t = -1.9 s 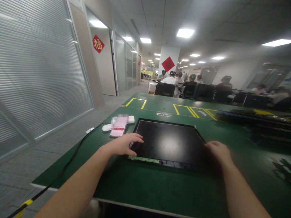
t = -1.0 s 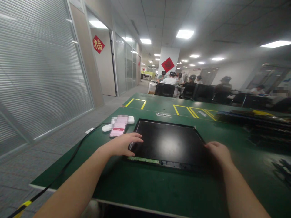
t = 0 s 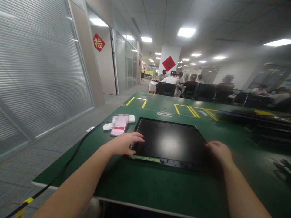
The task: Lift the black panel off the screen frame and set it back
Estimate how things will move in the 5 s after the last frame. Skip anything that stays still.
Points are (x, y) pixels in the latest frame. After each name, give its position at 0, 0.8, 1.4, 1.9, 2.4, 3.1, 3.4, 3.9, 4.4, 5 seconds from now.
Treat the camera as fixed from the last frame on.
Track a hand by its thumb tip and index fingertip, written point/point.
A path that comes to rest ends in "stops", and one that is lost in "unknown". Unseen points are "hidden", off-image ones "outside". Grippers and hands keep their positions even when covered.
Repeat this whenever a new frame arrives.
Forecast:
left hand: (133, 153)/(144, 143) (132, 139)/(138, 138) (131, 138)/(137, 137) (132, 138)/(137, 136) (131, 139)/(138, 132) (135, 135)/(138, 127) (137, 133)/(136, 126) (139, 133)/(141, 129) (141, 133)/(141, 131) (143, 136)/(143, 130)

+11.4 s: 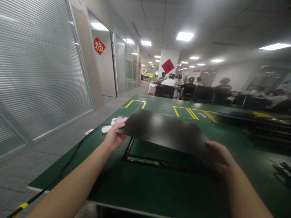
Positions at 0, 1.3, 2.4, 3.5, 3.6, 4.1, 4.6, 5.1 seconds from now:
black display panel: (165, 130) (168, 136) (168, 138) (169, 138) (169, 138) (169, 138) (169, 141) (169, 143)
left hand: (126, 125)/(128, 120) (137, 136)/(141, 128) (135, 139)/(140, 134) (138, 139)/(138, 131) (138, 138)/(138, 131) (138, 136)/(140, 131) (136, 141)/(138, 138) (136, 142)/(137, 137)
right hand: (205, 143)/(202, 142) (208, 145)/(206, 146) (207, 146)/(206, 148) stops

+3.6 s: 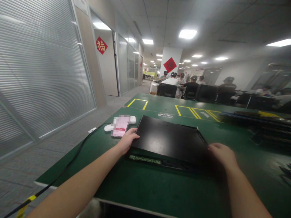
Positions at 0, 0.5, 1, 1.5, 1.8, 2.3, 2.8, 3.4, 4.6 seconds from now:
left hand: (140, 137)/(140, 130) (140, 135)/(142, 130) (138, 140)/(140, 137) (138, 140)/(139, 136) (138, 141)/(140, 136) (142, 152)/(145, 139) (139, 156)/(148, 144) (142, 148)/(144, 137) (137, 137)/(140, 130)

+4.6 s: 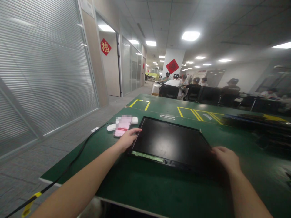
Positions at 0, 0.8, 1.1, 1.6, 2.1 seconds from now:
left hand: (139, 138)/(142, 130) (143, 140)/(142, 130) (144, 139)/(143, 129) (144, 135)/(144, 125) (144, 135)/(145, 124)

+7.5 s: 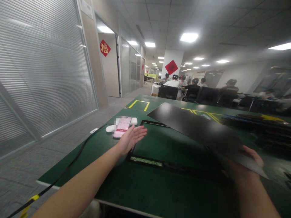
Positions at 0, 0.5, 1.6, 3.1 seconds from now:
black display panel: (200, 129) (183, 132) (173, 136) (172, 139)
left hand: (135, 125)/(145, 127) (135, 127)/(138, 122) (139, 135)/(143, 125) (141, 140)/(145, 131)

